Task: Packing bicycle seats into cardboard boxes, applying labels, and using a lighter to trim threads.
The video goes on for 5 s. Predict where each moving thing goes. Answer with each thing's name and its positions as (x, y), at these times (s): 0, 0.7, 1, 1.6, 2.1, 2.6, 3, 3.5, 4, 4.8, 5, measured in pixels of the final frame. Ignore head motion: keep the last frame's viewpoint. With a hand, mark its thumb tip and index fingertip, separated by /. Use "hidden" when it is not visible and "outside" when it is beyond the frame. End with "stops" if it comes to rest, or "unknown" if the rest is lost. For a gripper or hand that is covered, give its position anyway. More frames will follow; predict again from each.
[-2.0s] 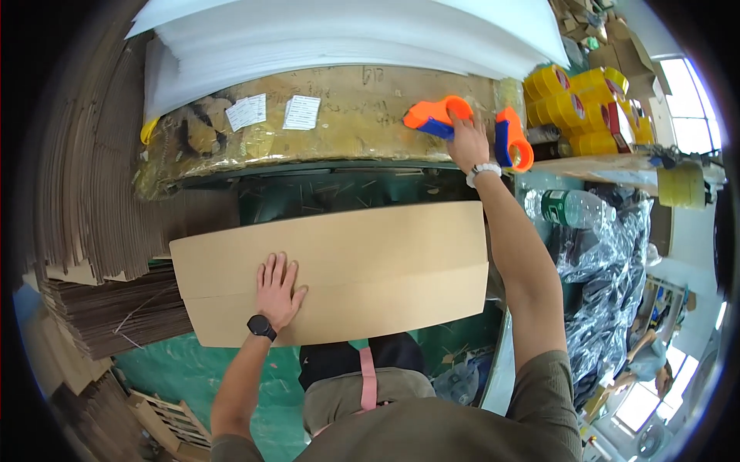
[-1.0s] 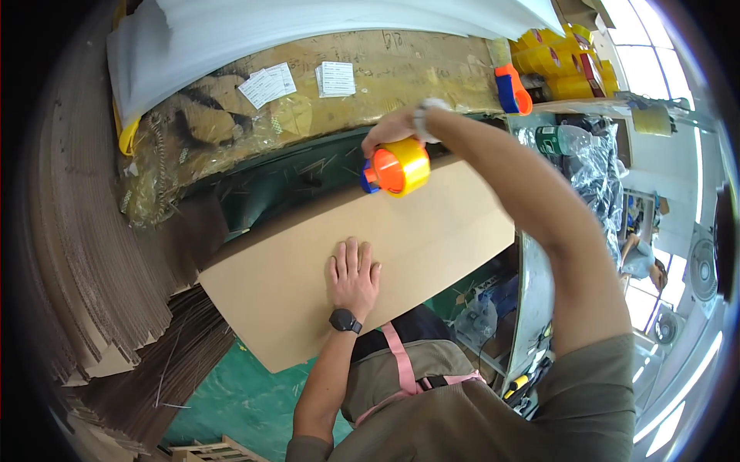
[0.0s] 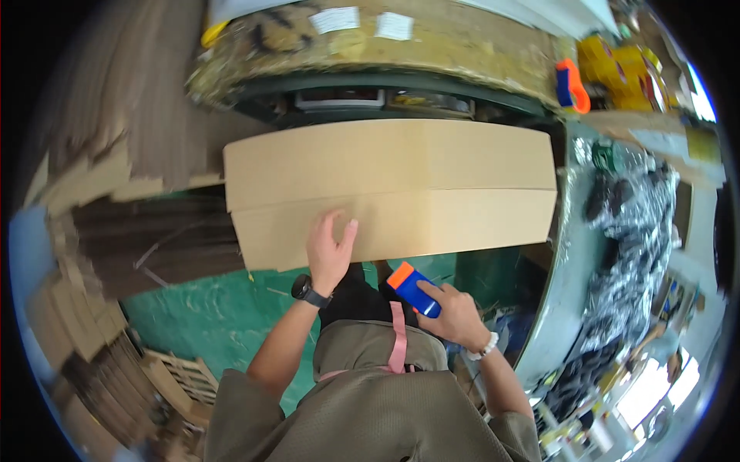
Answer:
orange and blue tape dispenser: (414, 290) (282, 217) (264, 212) (356, 203) (535, 188) (541, 187) (522, 56) (514, 56) stops
long cardboard box: (391, 191) (391, 191) (383, 176) (363, 195) (392, 193) (412, 199) (396, 192) (385, 198) (399, 206) (342, 315) (346, 324)
left hand: (354, 223)/(340, 210) (216, 208)/(227, 208) (261, 200)/(264, 203) (221, 195)/(223, 199) (517, 173)/(512, 159) (516, 175)/(511, 158) (519, 179)/(512, 161) (243, 211)/(239, 217) (255, 348)/(242, 340) (233, 405)/(236, 400) (227, 391)/(231, 382)
right hand: (423, 311)/(423, 281) (310, 235)/(278, 211) (284, 222)/(260, 202) (381, 212)/(356, 192) (555, 202)/(539, 184) (552, 203)/(544, 184) (536, 82)/(536, 56) (547, 149)/(548, 165) (556, 176)/(545, 172) (485, 267)/(497, 263) (504, 308)/(504, 300)

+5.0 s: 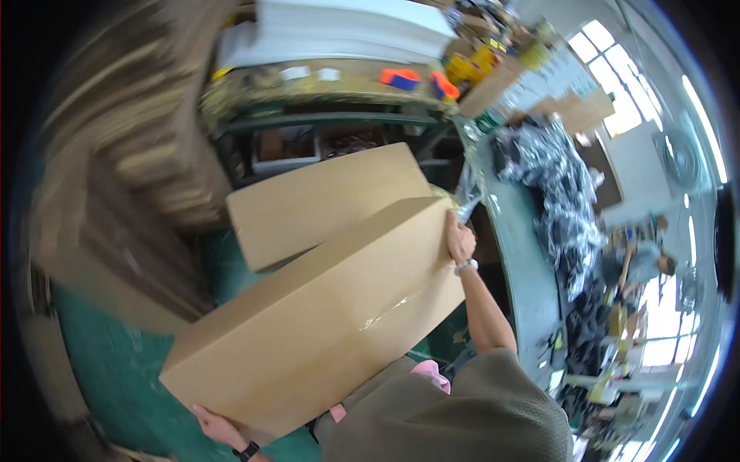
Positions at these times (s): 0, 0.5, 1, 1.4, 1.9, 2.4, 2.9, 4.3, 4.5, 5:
long cardboard box: (324, 323) (361, 214) (349, 206) (418, 168) (409, 179) (407, 179) (389, 188) (328, 190) (277, 243) (201, 438)
left hand: (194, 405)/(200, 403) (164, 248)/(159, 276) (255, 165)/(245, 157) (432, 188)/(429, 178) (428, 195)/(421, 185) (428, 196)/(418, 185) (420, 192)/(404, 183) (173, 273)/(188, 287) (189, 334)/(207, 355) outside
right hand: (452, 212)/(454, 227) (438, 160)/(442, 185) (411, 168)/(420, 179) (432, 187)/(423, 196) (415, 182)/(407, 186) (442, 200)/(440, 205) (436, 224)/(430, 234) (417, 181)/(421, 188) (402, 163)/(417, 183) (131, 292)/(165, 272)

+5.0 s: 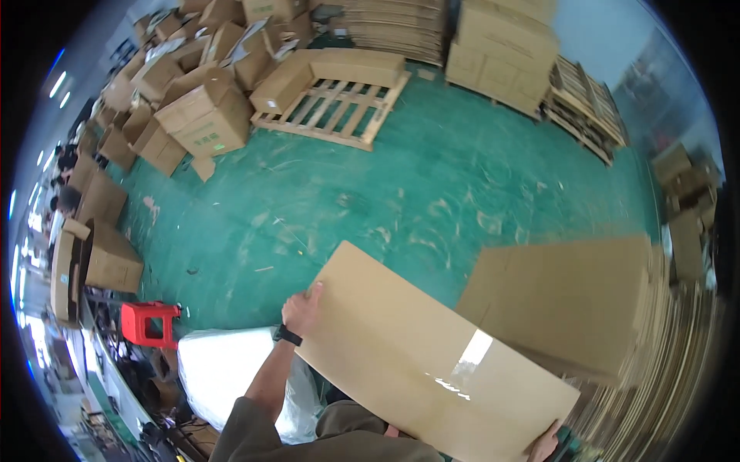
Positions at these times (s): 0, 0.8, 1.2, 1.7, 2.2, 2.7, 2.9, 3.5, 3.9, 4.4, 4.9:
long cardboard box: (428, 364) (337, 82) (334, 78) (333, 66) (343, 71) hidden hidden hidden hidden hidden hidden
left hand: (322, 289)/(309, 305) (254, 85)/(254, 102) (284, 80)/(280, 85) (309, 90)/(308, 84) (285, 111)/(288, 117) (357, 135)/(361, 138) (387, 187)/(392, 186) (381, 420)/(382, 414) outside outside outside
right hand: (560, 422)/(543, 437) (445, 87)/(454, 107) (402, 83)/(407, 97) (344, 103)/(351, 108) (298, 160)/(294, 170) (319, 159)/(323, 167) (291, 280)/(294, 279) (281, 400)/(282, 393) (284, 458)/(285, 449) outside outside

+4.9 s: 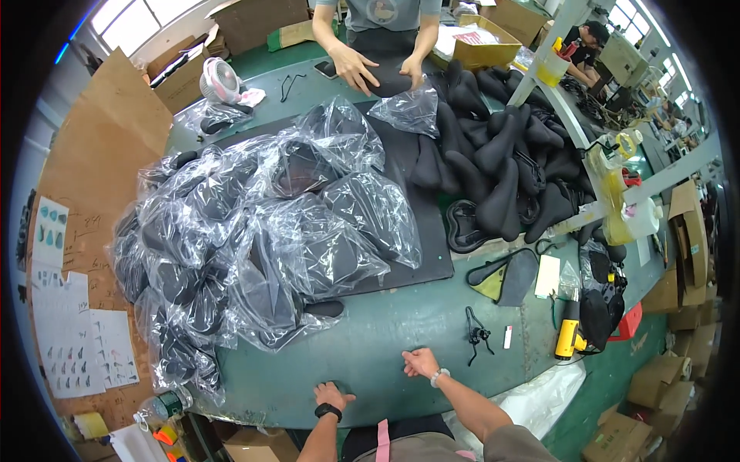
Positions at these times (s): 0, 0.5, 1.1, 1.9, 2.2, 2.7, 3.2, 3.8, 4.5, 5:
left hand: (352, 397)/(330, 388) (349, 399)/(327, 391) (357, 395)/(341, 390) (299, 460)/(303, 459) outside outside outside outside outside unknown
right hand: (404, 352)/(406, 363) (400, 354)/(402, 365) (403, 353)/(406, 361) (353, 397)/(361, 392) (284, 443)/(287, 441) outside outside outside outside outside

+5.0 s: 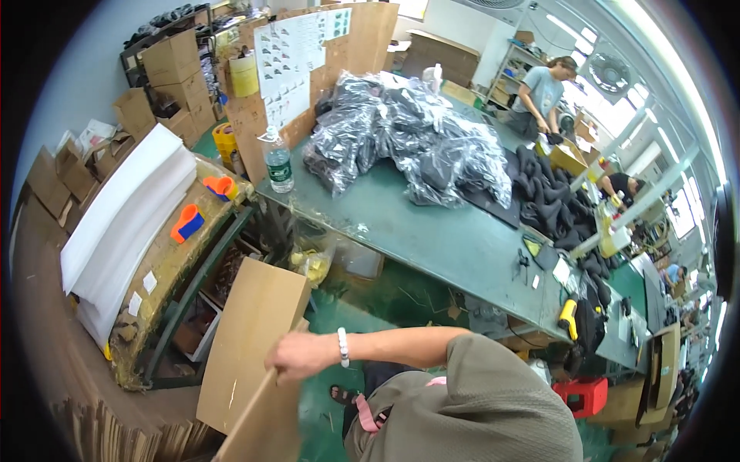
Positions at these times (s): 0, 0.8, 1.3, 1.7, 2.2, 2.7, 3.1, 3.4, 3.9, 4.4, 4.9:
orange and blue tape dispenser: (187, 223) (187, 223) (187, 223) (187, 223) (187, 223) (187, 223) (187, 223) (187, 223) (187, 223) (184, 228) (138, 334)
long cardboard box: (266, 416) (215, 386) (232, 455) (190, 393) (203, 356) (218, 376) (216, 385) (197, 391) (219, 376) (232, 364) (217, 392)
left hand: outside (230, 358)/(200, 349) (241, 408)/(221, 410) (231, 452)/outside outside outside outside (195, 418)/(203, 433) (198, 401)/(181, 399) (198, 393)/(174, 393) (197, 382)/(177, 378)
right hand: (279, 389)/(273, 374) (224, 351)/(226, 334) (233, 361)/(233, 345) (185, 266)/(197, 254) (202, 229)/(216, 225) (217, 303)/(209, 292) (229, 295)/(218, 289) (156, 315)/(147, 305) (208, 346)/(184, 330) (195, 225)/(186, 220) (126, 341)/(134, 332)

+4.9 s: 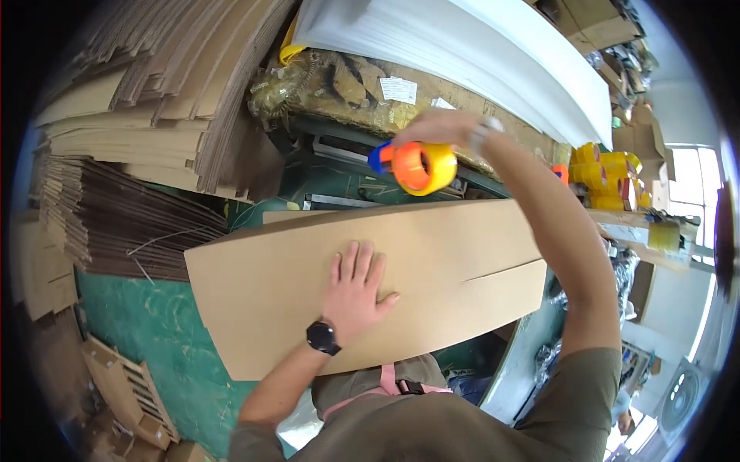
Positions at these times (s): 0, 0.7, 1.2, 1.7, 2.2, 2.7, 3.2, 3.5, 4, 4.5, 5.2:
orange and blue tape dispenser: (415, 165) (422, 303) (425, 370) (355, 365) (227, 343) (219, 332) (506, 274) (514, 261) (548, 235) (544, 167) (543, 186)
long cardboard box: (364, 286) (370, 284) (384, 286) (330, 273) (330, 273) (329, 281) (373, 275) (417, 266) (458, 261) (470, 263) (414, 299)
left hand: (394, 297)/(379, 257) (394, 279)/(389, 246) (397, 289)/(389, 255) (308, 331)/(331, 324) (181, 295)/(194, 295) (217, 293)/(229, 280) (229, 281)/(195, 274) (457, 248)/(447, 220) (447, 247)/(440, 216) (424, 262)/(415, 229) (174, 348)/(177, 325)
right hand: (398, 146)/(408, 147) (422, 322)/(441, 289) (420, 377)/(427, 360) (408, 370)/(371, 364) (274, 347)/(240, 322) (263, 339)/(235, 309) (530, 283)/(509, 259) (526, 279)/(508, 260) (535, 257)/(526, 241) (531, 180)/(539, 167) (581, 321)/(574, 309)

